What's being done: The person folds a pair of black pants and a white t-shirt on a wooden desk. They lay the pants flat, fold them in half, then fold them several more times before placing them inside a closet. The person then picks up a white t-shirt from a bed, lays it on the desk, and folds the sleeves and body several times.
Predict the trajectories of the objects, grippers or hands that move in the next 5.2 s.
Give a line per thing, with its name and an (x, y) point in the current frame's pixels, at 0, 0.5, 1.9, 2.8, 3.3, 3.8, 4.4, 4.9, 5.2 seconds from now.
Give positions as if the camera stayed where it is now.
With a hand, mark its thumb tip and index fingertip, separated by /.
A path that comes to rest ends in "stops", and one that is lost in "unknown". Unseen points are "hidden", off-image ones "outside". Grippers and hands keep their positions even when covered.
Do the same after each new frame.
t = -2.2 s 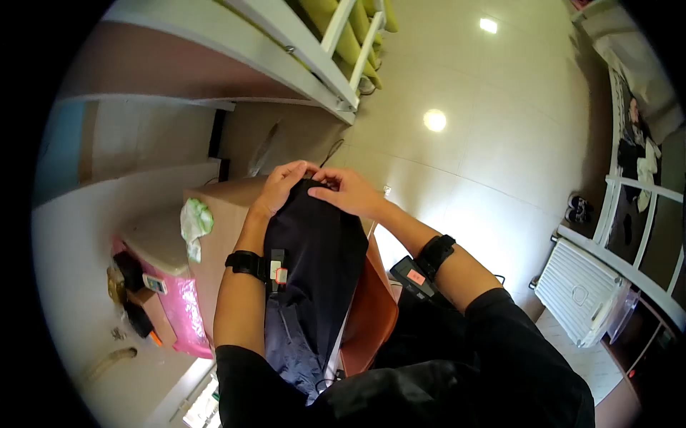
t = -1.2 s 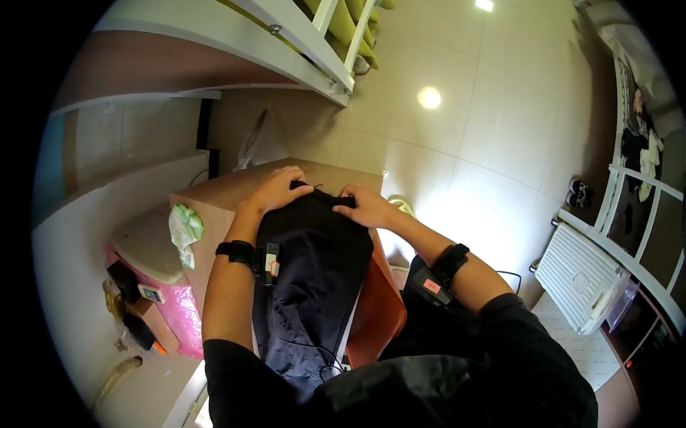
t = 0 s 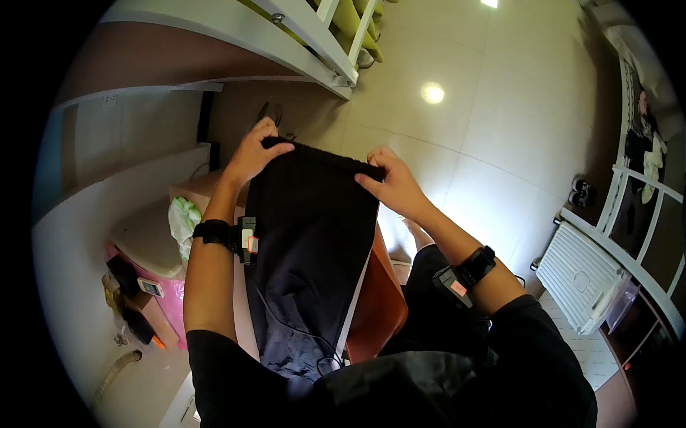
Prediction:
black pants: (309, 262) (319, 262) (303, 308) (299, 306) (293, 325) (295, 326) (294, 330) (294, 316) (292, 314)
left hand: (287, 139)/(271, 134) (284, 206)/(274, 189) (301, 351)/(286, 356) (307, 350)/(303, 348) (305, 360)/(307, 359) (310, 364)/(309, 362) (322, 366)/(320, 365) (319, 362)/(309, 357) (315, 354)/(298, 351)
right hand: (356, 168)/(368, 163) (364, 180)/(366, 170) (364, 123)/(351, 123) (352, 154)/(356, 145) (326, 346)/(318, 343) (324, 342)/(323, 338) (333, 341)/(328, 336) (351, 298)/(349, 294) (344, 280)/(339, 278)

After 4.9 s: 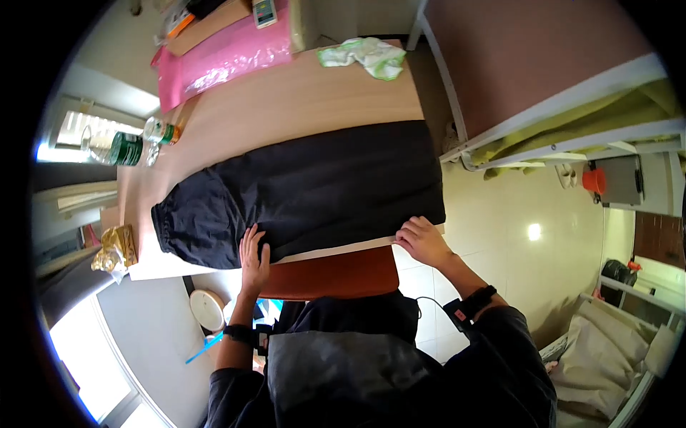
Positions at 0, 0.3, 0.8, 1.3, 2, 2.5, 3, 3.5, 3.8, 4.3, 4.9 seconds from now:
black pants: (305, 193) (320, 191) (337, 189) (333, 188) (329, 189) (325, 195) (164, 248) (225, 222) (215, 227) (233, 220) (226, 224)
left hand: (265, 244)/(262, 229) (290, 235)/(283, 215) (300, 225)/(288, 202) (314, 235)/(307, 209) (313, 236)/(307, 211) (231, 221)/(211, 212) (211, 228)/(215, 219) (194, 231)/(198, 221) (200, 236)/(195, 219) (176, 244)/(171, 221) (182, 251)/(171, 235)
right hand: (398, 239)/(403, 236) (421, 227)/(424, 222) (455, 211)/(458, 217) (442, 190)/(423, 191) (483, 183)/(474, 176) (535, 182)/(525, 173) (439, 130)/(455, 119) (218, 267)/(209, 241) (230, 266)/(220, 238) (272, 265)/(275, 229) (287, 255)/(288, 253)

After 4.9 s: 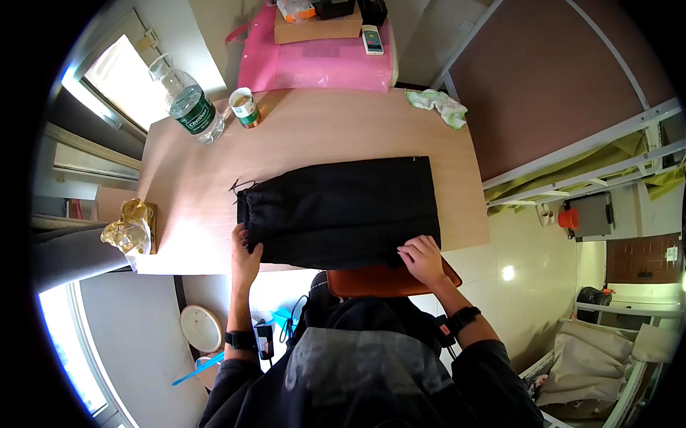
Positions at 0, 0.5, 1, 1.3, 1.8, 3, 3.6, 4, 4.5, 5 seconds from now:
black pants: (343, 214) (346, 214) (376, 210) (392, 213) (398, 214) (392, 214) (405, 214) (396, 210) (375, 196) (348, 206)
left hand: (258, 241)/(244, 220) (263, 251)/(251, 239) (381, 197)/(383, 188) (425, 159)/(417, 148) (424, 154)/(416, 154) (413, 153)/(406, 149) (432, 147)/(425, 149) (424, 139)/(416, 139) (353, 235)/(353, 217) (317, 254)/(316, 249)
right hand: (401, 247)/(403, 245) (426, 247)/(429, 237) (441, 244)/(443, 238) (443, 246)/(445, 244) (446, 251)/(446, 246) (445, 251)/(449, 251) (449, 245)/(443, 258) (434, 235)/(433, 240) (444, 214)/(445, 214) (433, 213)/(435, 220)

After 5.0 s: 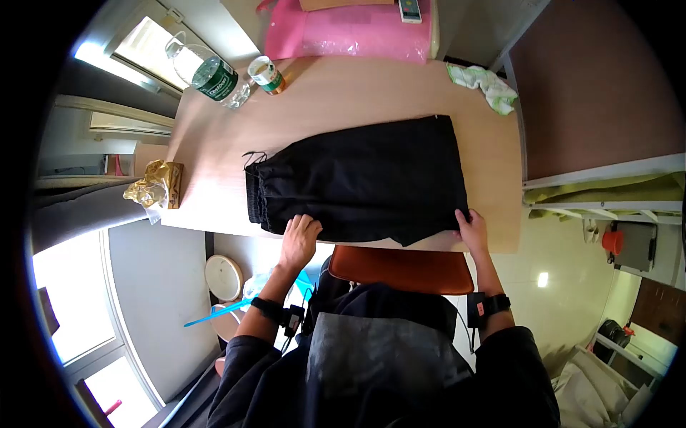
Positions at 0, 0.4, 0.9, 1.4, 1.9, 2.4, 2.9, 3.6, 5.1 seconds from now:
left hand: (319, 229)/(318, 225) (313, 229)/(314, 227) (307, 238)/(306, 232) (269, 196)/(261, 197) (272, 200)/(266, 185) (303, 188)/(286, 167) (388, 185)/(385, 160) (332, 178)/(320, 155) (287, 164)/(273, 147)
right hand: (457, 206)/(459, 214) (460, 207)/(460, 214) (458, 205)/(465, 212) (453, 207)/(465, 209) (455, 216)/(469, 215) (428, 203)/(441, 181) (430, 202)/(444, 181) (373, 170)/(379, 146) (419, 204)/(433, 181)

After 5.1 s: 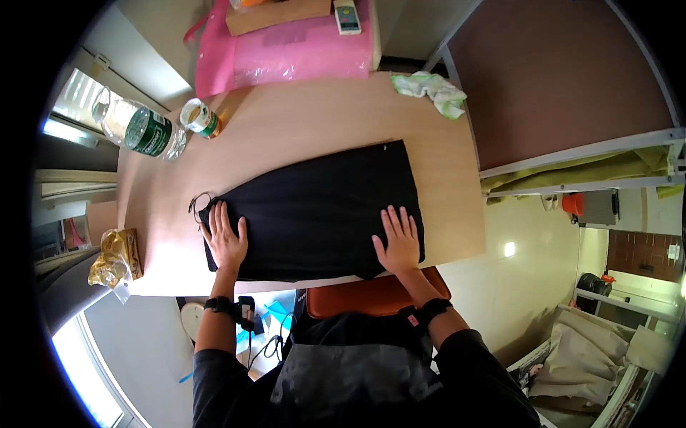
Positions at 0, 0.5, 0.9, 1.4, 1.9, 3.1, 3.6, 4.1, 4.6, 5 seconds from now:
black pants: (317, 216) (314, 218) (310, 215) (328, 225) (360, 206) (359, 210) (359, 210) (361, 213) (362, 232) (398, 341)
left hand: (240, 219)/(221, 202) (216, 231)/(201, 224) (225, 249)/(219, 251) (235, 231)/(220, 218) (420, 254)/(417, 227) (349, 188)/(338, 165) (358, 271)/(352, 247) (336, 259)/(325, 250) (327, 270)/(330, 263) (372, 340)/(374, 316)
right hand: (381, 234)/(390, 209) (415, 239)/(431, 219) (402, 252)/(405, 228) (399, 256)/(398, 236) (442, 220)/(413, 216) (371, 195)/(374, 171) (372, 191)/(374, 169) (408, 232)/(440, 216) (405, 260)/(405, 244) (422, 373)/(420, 361)

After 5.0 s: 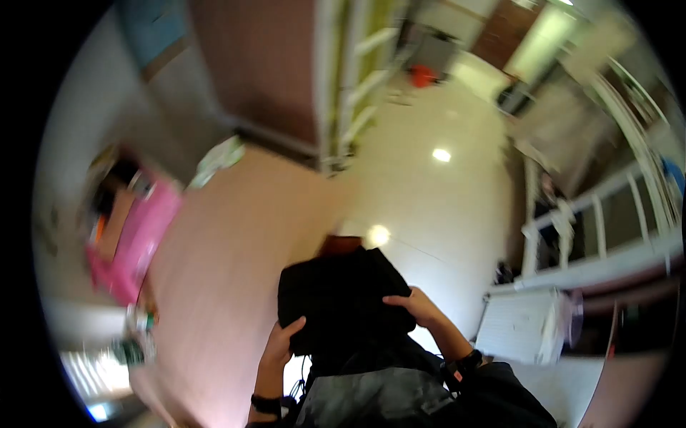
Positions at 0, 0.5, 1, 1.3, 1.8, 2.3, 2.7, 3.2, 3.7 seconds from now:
black pants: (343, 300) (468, 366) (471, 416) outside outside outside outside (505, 419) (504, 420)
left hand: (304, 316)/(301, 302) (459, 349)/(452, 350) (493, 394)/(485, 395) (485, 426)/(478, 427) outside (505, 427)/(505, 423) (528, 417)/(532, 411) (505, 411)/(511, 407) (495, 412)/(503, 409)
right hand: (384, 298)/(381, 293) (494, 383)/(484, 380) outside outside outside outside outside (501, 425)/outside (498, 419)/(504, 422)

